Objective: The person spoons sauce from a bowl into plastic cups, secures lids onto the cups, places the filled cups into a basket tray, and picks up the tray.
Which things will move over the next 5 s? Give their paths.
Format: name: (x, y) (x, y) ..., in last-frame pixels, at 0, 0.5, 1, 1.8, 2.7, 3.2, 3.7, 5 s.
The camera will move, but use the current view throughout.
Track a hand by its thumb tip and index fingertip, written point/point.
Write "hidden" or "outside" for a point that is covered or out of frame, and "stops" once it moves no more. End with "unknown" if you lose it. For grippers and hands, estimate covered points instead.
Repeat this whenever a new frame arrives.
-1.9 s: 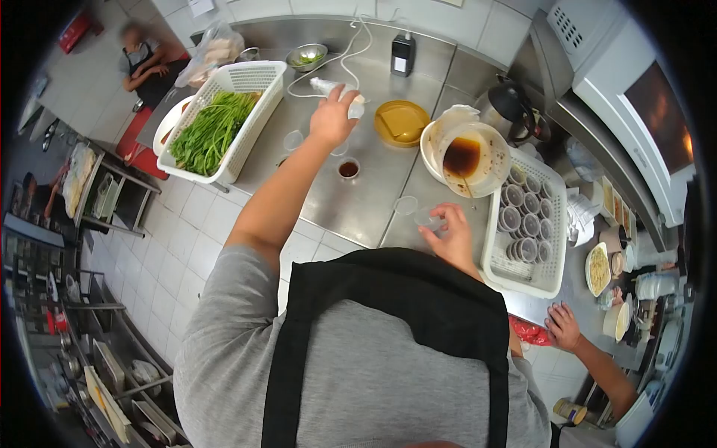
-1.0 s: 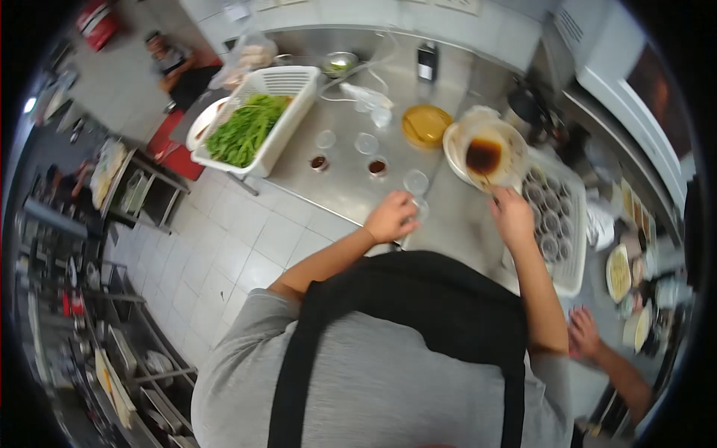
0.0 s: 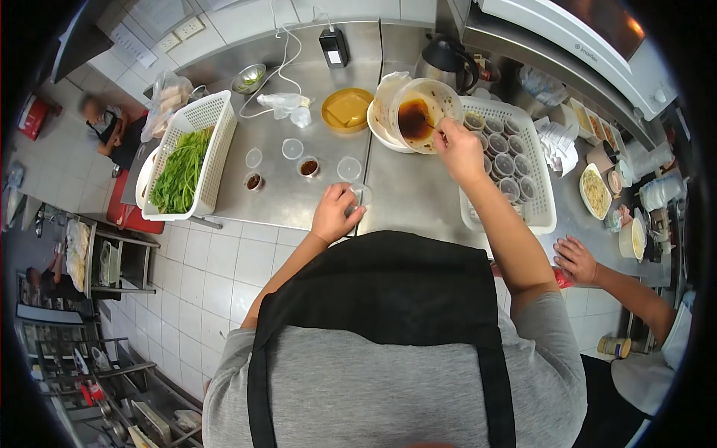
clear plastic sauce cup with hinged lid: (355, 196) (403, 135) (382, 151) (346, 186) (346, 191) stops
long metal spoon: (432, 128) (434, 130) (437, 113) (411, 146) (395, 134) (392, 132) (390, 130) (391, 119)
left hand: (361, 209)/(353, 204) (409, 156)/(400, 145) (388, 171)/(379, 159) (353, 198)/(343, 181) (351, 204)/(346, 200) (352, 204)/(346, 201) stops
right hand: (436, 134)/(441, 130) (439, 134)/(441, 122) (440, 131)/(437, 122) (410, 157)/(414, 156) (391, 151)/(397, 146) (386, 151)/(392, 145) (385, 149)/(387, 146) (389, 136)/(389, 131)

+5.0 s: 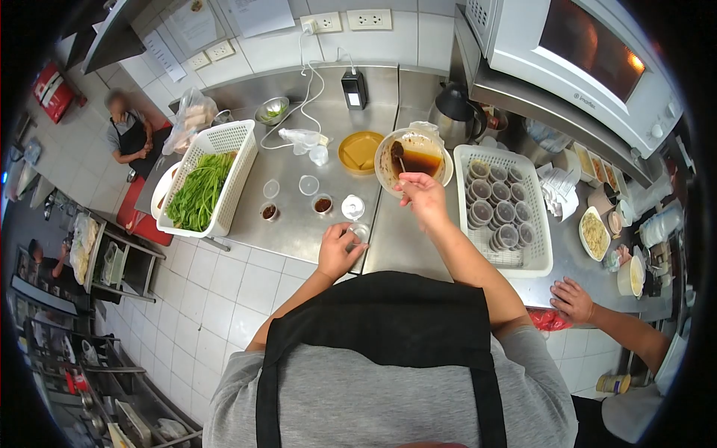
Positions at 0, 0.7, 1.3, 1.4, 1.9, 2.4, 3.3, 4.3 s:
clear plastic sauce cup with hinged lid: (357, 234) (365, 195) (382, 178) (382, 177) (388, 184) (384, 186) (355, 224) (349, 232)
long metal spoon: (402, 166) (418, 170) (442, 180) (443, 174) (414, 178) (397, 185) (429, 166) (405, 185)
left hand: (363, 247)/(355, 242) (376, 211)/(354, 184) (392, 190)/(372, 155) (393, 189)/(372, 153) (400, 199)/(377, 160) (396, 199)/(368, 163) (366, 232)/(342, 205) (359, 241)/(339, 216)
right hand: (400, 182)/(400, 178) (434, 187)/(430, 181) (481, 196)/(474, 193) (490, 189)/(481, 185) (459, 162)/(451, 160) (451, 191)/(427, 181) (445, 171)/(440, 162) (405, 197)/(408, 195)

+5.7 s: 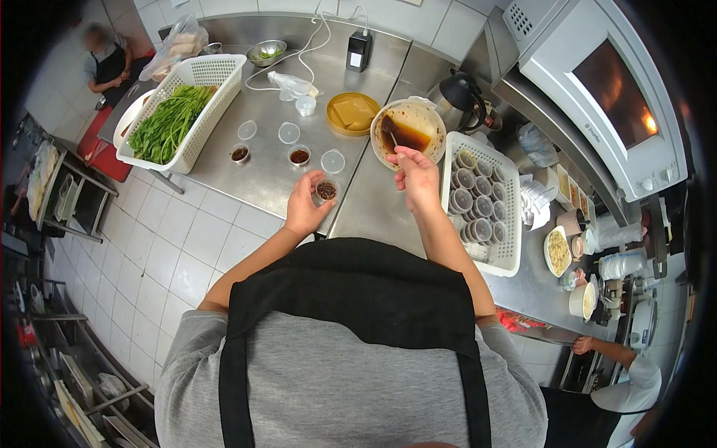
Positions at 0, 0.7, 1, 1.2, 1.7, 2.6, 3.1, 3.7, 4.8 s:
clear plastic sauce cup with hinged lid: (326, 190) (327, 192) (327, 191) (327, 191) (347, 151) (379, 133) (373, 147) (370, 147) (320, 198)
long metal spoon: (394, 141) (395, 134) (397, 132) (398, 129) (413, 140) (421, 140) (399, 142) (417, 139) (415, 155)
left hand: (333, 203)/(320, 174) (333, 203)/(320, 174) (333, 203)/(319, 174) (333, 203)/(320, 174) (354, 167)/(337, 121) (384, 150)/(369, 93) (381, 164)/(359, 109) (379, 166)/(354, 110) (330, 210)/(312, 169)
right hand: (400, 156)/(395, 149) (405, 145)/(399, 140) (408, 141)/(401, 136) (409, 144)/(403, 138) (437, 162)/(429, 154) (488, 149)/(472, 147) (445, 156)/(433, 140) (475, 146)/(474, 139) (415, 159)/(418, 157)

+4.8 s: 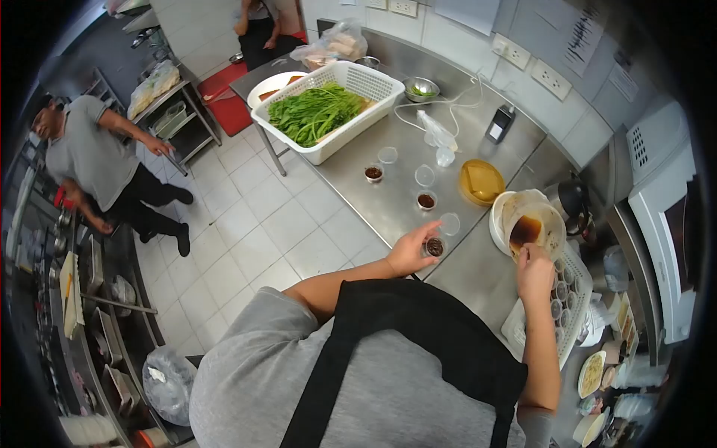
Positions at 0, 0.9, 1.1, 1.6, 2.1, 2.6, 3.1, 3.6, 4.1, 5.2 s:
clear plastic sauce cup with hinged lid: (434, 246) (437, 247) (437, 247) (436, 248) (436, 247) (436, 246) (435, 246) (478, 227) (500, 221) (489, 228)
long metal spoon: (525, 244) (511, 238) (509, 234) (512, 226) (513, 223) (520, 216) (520, 215) (527, 239) (544, 246) (523, 235)
left hand: (437, 260)/(438, 219) (438, 261)/(437, 220) (438, 261)/(437, 220) (437, 261)/(437, 220) (437, 261)/(437, 221) (438, 260)/(437, 220) (436, 260)/(436, 219) (477, 243)/(478, 189) (499, 235)/(507, 183) (488, 245)/(490, 192)
right hand: (525, 248)/(527, 246) (514, 257)/(515, 252) (513, 251)/(514, 247) (519, 244)/(518, 239) (520, 239)/(519, 235) (527, 234)/(527, 228) (528, 230)/(527, 225) (548, 270)/(545, 263) (574, 282)/(571, 273) (559, 257)/(555, 247)

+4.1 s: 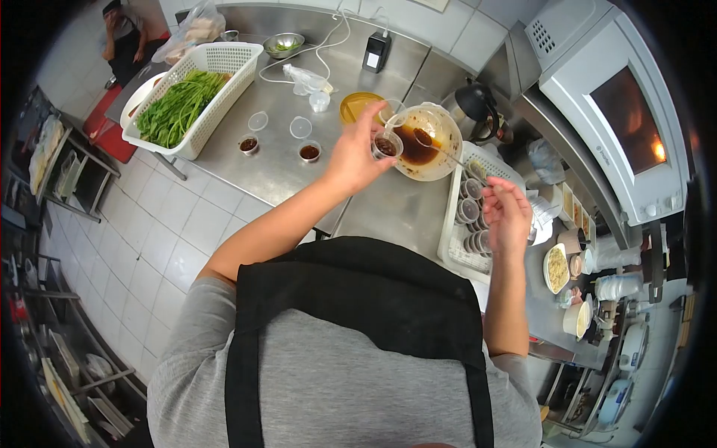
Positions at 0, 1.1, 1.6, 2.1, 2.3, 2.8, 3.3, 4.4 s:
clear plastic sauce cup with hinged lid: (387, 146) (375, 158) (385, 155) (359, 182) (353, 187) (325, 197) stops
long metal spoon: (450, 158) (412, 153) (458, 151) (433, 170) (415, 176) stops
left hand: (391, 161)/(381, 104) (382, 176)/(364, 119) (394, 173)/(371, 112) (366, 198)/(346, 141) (360, 204)/(339, 144) (333, 212)/(315, 163) (327, 199)/(315, 174) (330, 192)/(321, 179)
right hand: (498, 186)/(491, 178) (462, 165)/(452, 154) (517, 161)/(516, 155) (445, 180)/(446, 173) (436, 186)/(441, 174) (350, 179)/(342, 183) (336, 193)/(334, 186) (332, 194)/(335, 186)

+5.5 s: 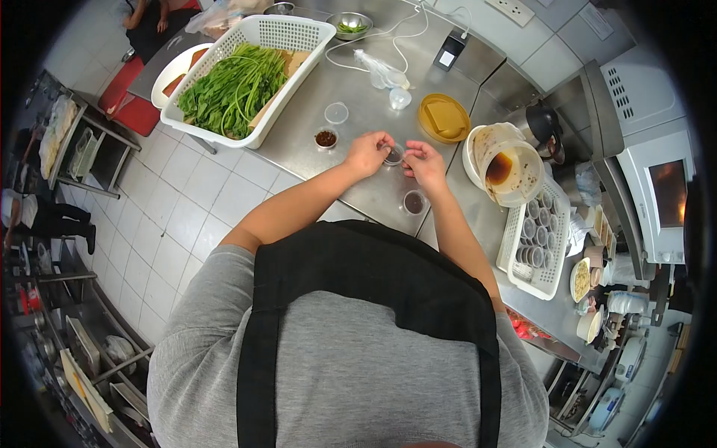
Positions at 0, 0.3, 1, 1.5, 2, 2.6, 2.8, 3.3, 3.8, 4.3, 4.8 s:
clear plastic sauce cup with hinged lid: (413, 203) (413, 203) (413, 203) (413, 203) (413, 203) (413, 203) (413, 203) (413, 199) (391, 139) (519, 268) (520, 249)
clear plastic sauce cup with hinged lid: (392, 156) (392, 155) (391, 155) (377, 140) (377, 140) (377, 140) (377, 140) (377, 140) (385, 147) (514, 262) (522, 254)
clear plastic sauce cup with hinged lid: (325, 139) (325, 139) (325, 139) (325, 139) (322, 138) (328, 142) (326, 139) (385, 136) (386, 143) (516, 264) (521, 251)
left hand: (388, 151)/(389, 144) (388, 153)/(384, 140) (387, 158)/(386, 130) (332, 152)/(313, 129) (330, 150)/(315, 132) (322, 142)/(318, 134) (321, 138)/(317, 133) (379, 132)/(375, 127) (366, 145)/(372, 129) (423, 218)/(444, 207) (424, 215)/(445, 197)
right hand: (402, 156)/(406, 146) (398, 155)/(401, 147) (394, 157)/(399, 146) (354, 101)/(350, 109) (329, 138)/(327, 131) (329, 140)/(333, 133) (342, 134)/(343, 116) (404, 206)/(413, 191) (383, 156)/(395, 139) (504, 271)/(528, 268) (520, 268)/(526, 251)

